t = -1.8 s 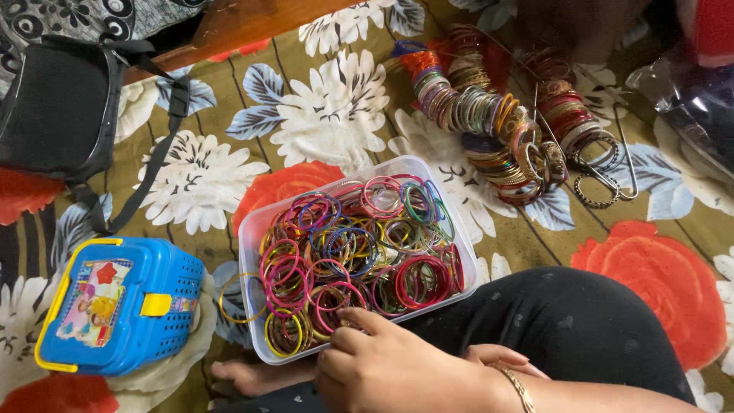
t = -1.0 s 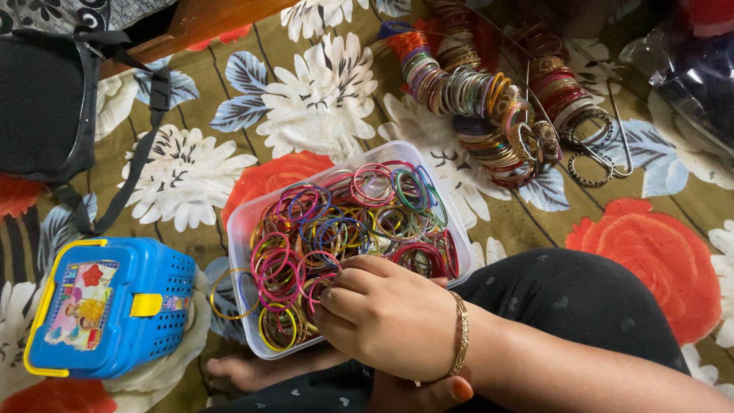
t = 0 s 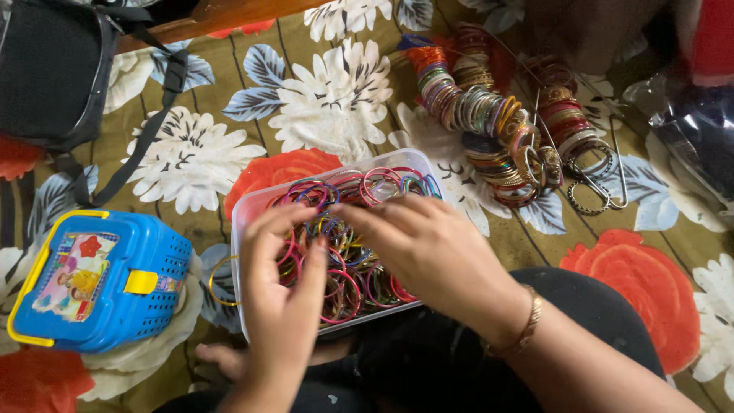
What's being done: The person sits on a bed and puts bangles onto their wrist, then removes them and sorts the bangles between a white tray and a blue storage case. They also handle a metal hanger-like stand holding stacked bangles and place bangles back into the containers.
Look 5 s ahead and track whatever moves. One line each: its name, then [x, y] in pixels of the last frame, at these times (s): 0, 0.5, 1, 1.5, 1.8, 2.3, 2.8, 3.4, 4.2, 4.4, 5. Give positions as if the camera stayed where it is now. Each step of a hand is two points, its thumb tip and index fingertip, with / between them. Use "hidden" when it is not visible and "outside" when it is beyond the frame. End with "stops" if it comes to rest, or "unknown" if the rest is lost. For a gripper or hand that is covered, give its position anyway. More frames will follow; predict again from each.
thin yellow bangle: [232, 281] [232, 281] [232, 281] [232, 281] [232, 281] [227, 276] [248, 270] hidden hidden hidden hidden
bunch of red bangles: [417, 275] [417, 275] [420, 270] [395, 225] [377, 209] hidden hidden hidden hidden hidden hidden
left hand: [316, 246]/[299, 220] [277, 279]/[275, 259] [291, 283]/[293, 262] [292, 280]/[290, 260] [283, 278]/[283, 260] [201, 279]/[192, 256] [222, 274]/[219, 252] [216, 262]/[221, 241] [223, 241]/[224, 220] [228, 251]/[229, 225] [234, 271]/[249, 223]
right hand: [382, 249]/[360, 220] [372, 260]/[364, 239] [381, 264]/[379, 240] [374, 206]/[390, 194] [357, 221]/[358, 207] [323, 263]/[310, 250] [365, 248]/[352, 236] [455, 234]/[446, 233] [334, 295]/[302, 296] [358, 272]/[333, 266] [339, 279]/[322, 270]

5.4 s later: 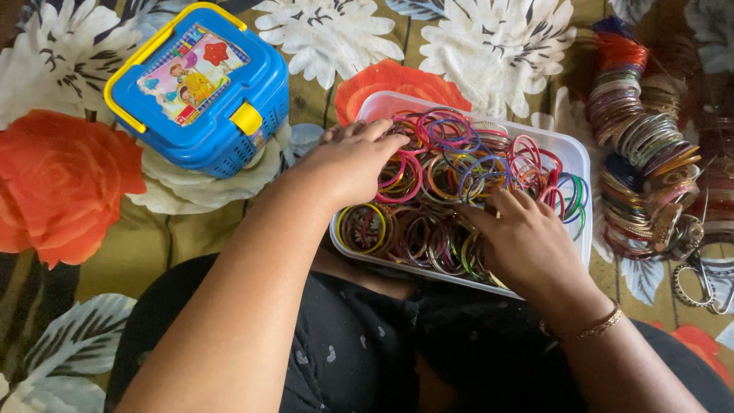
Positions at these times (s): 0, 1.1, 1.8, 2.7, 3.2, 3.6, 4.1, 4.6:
patterned gold bangle: hidden hidden hidden hidden [538, 206] [518, 202] [487, 279] hidden
left hand: [366, 175]/[402, 137] [368, 174]/[400, 145] [370, 175]/[405, 149] [441, 199]/[448, 165] [524, 189]/[540, 142] [515, 185]/[509, 158] [593, 304]/[624, 227] [582, 280]/[631, 244]
right hand: [492, 238]/[459, 206] [427, 241]/[418, 222] [455, 243]/[449, 227] [497, 213]/[493, 211] [532, 248]/[558, 150] [539, 269]/[559, 154] [539, 340]/[495, 195] [443, 343]/[426, 267]

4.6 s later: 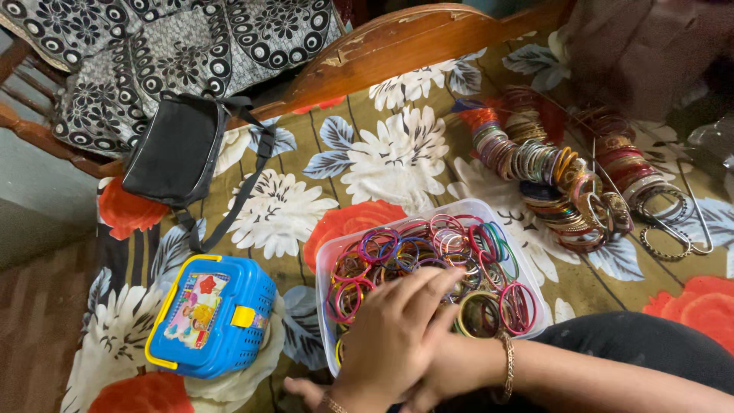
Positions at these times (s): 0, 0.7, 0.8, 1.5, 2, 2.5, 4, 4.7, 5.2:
white plastic tray of bangles: [432, 289] [432, 289] [432, 289] [432, 289] [432, 289] [432, 289] [404, 274] [381, 286] [381, 286]
left hand: [445, 315]/[450, 278] [455, 342]/[486, 296] [478, 350]/[512, 310] [363, 279]/[344, 224] [411, 281]/[407, 232] [481, 327]/[498, 287] [315, 282]/[306, 281] [369, 292]/[376, 292] [370, 289]/[379, 280]
right hand: outside/[367, 361] [410, 278]/[395, 249] [408, 277]/[397, 251] [428, 265]/[401, 231] [424, 275]/[401, 239] [410, 273]/[396, 249] [472, 231]/[486, 222] [403, 302]/[398, 286] [401, 292]/[399, 279]

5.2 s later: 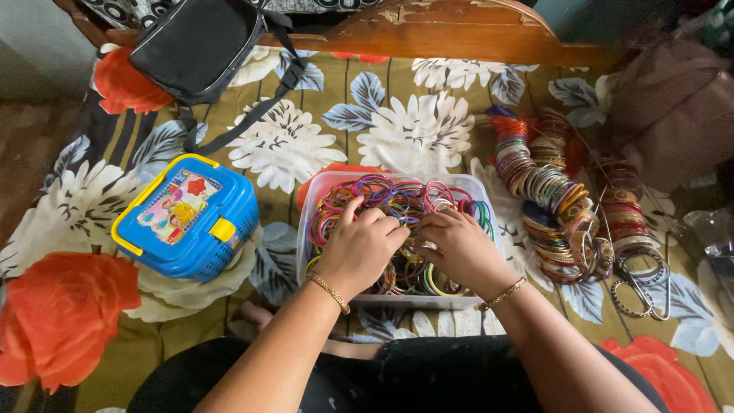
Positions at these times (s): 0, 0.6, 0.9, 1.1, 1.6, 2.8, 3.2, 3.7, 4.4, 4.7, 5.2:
thick pale yellow bangle: [444, 276] [444, 276] [444, 276] [444, 276] [444, 276] [453, 271] [464, 197] [420, 197] stops
pink bangles: [486, 277] [486, 277] [486, 277] [486, 277] [486, 277] [486, 277] [486, 277] [486, 277] [479, 268] [444, 268] [416, 256]
left hand: [392, 240]/[401, 234] [387, 217]/[383, 211] [358, 210]/[353, 207] [363, 229]/[358, 223] [365, 231]/[361, 226] [375, 214]/[367, 219] [376, 220]/[367, 222] [374, 222]/[367, 222] [376, 226]/[370, 225] stops
right hand: [416, 254]/[417, 241] [434, 219]/[435, 206] [469, 210]/[472, 201] [471, 220]/[474, 211] [462, 239]/[474, 233] [448, 257]/[448, 241] [468, 203]/[479, 196] [473, 224]/[472, 215] [477, 274]/[464, 263] [458, 248]/[443, 228] [466, 221]/[477, 206]

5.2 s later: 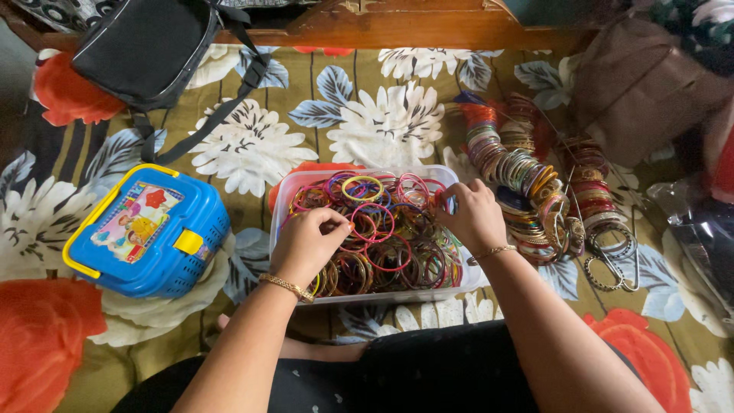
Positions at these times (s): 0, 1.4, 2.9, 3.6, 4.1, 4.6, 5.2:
left hand: [349, 226]/[344, 224] [355, 223]/[350, 221] [310, 196]/[307, 191] [290, 238]/[302, 231] [319, 240]/[326, 209] [330, 241]/[329, 233] [365, 218]/[366, 228]
right hand: [437, 213]/[447, 197] [430, 199]/[428, 193] [398, 246]/[398, 215] [413, 233]/[413, 225] [433, 231]/[433, 223] [406, 273]/[412, 259] [420, 227]/[416, 219]

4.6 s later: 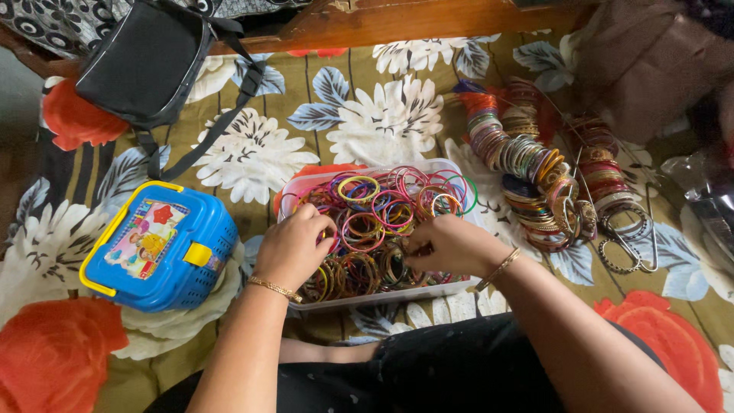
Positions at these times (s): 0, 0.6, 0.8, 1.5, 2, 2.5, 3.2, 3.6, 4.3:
purple bangles: hidden [354, 225] [339, 225] [337, 226] [341, 227] [373, 228] [347, 232] [347, 230] [351, 221]
left hand: [332, 240]/[331, 232] [364, 214]/[367, 224] [346, 204]/[350, 219] [343, 203]/[350, 216] [346, 204]/[354, 216] [383, 228]/[389, 233] [343, 207]/[361, 206] [342, 204]/[363, 204] [325, 189]/[378, 204]
right hand: [410, 266]/[416, 253] [420, 220]/[416, 212] [439, 262]/[435, 246] [412, 239]/[417, 226] [416, 236]/[422, 224] [408, 221]/[403, 212] [417, 209]/[417, 202] [427, 192]/[428, 192] [420, 206]/[413, 203]

